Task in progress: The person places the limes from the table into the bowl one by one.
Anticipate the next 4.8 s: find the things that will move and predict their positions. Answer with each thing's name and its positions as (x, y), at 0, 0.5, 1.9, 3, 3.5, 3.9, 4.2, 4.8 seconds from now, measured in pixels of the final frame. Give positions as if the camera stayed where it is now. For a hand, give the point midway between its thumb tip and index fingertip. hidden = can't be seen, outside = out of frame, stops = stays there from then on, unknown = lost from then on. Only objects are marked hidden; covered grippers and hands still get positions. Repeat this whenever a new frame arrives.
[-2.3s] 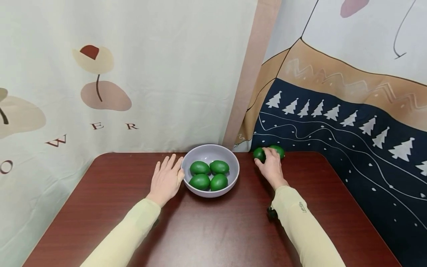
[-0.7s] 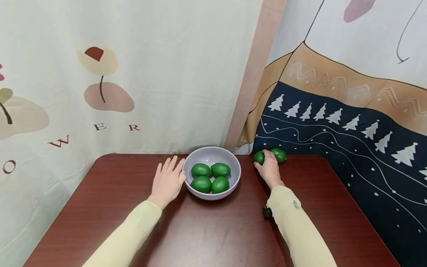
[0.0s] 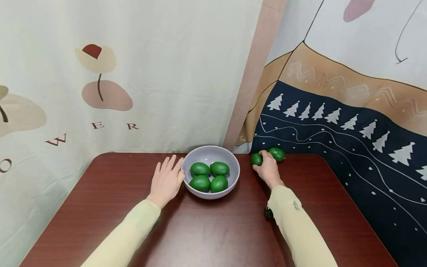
green lime: (258, 159) (257, 163) (256, 167) (251, 158) (245, 156) (240, 157) (235, 158) (228, 161)
right hand: (251, 160) (251, 163) (249, 166) (244, 158) (238, 155) (233, 156) (228, 157) (221, 160)

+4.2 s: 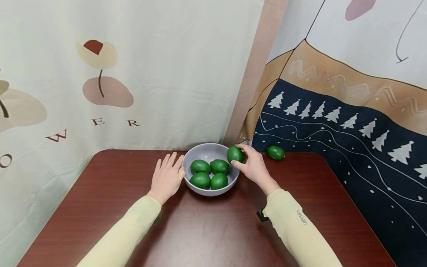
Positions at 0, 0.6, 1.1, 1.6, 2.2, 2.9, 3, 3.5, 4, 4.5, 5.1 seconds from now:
green lime: (235, 156) (229, 159) (224, 162) (221, 164) (217, 166) (213, 167) (213, 167) stops
right hand: (228, 154) (222, 157) (216, 160) (214, 162) (210, 163) (205, 165) (205, 165) (203, 165) (202, 167) (205, 165) (207, 167)

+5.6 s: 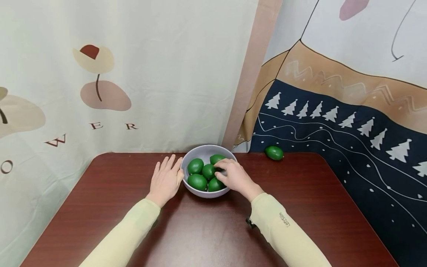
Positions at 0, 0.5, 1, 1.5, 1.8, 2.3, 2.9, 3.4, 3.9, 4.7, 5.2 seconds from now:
right hand: (209, 170) (215, 167) (221, 164) (227, 163) (231, 162) (238, 162) (247, 160) (254, 159) (261, 158) (266, 154) (270, 152)

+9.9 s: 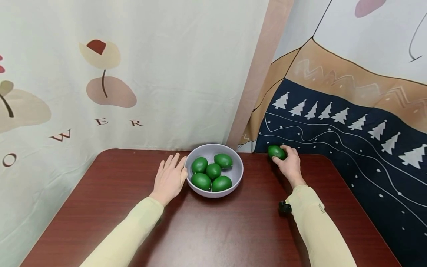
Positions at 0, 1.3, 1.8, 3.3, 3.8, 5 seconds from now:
green lime: (277, 153) (271, 150) (266, 150) (250, 155) (245, 157) (235, 163)
right hand: (272, 152) (267, 150) (261, 150) (245, 154) (240, 156) (229, 161)

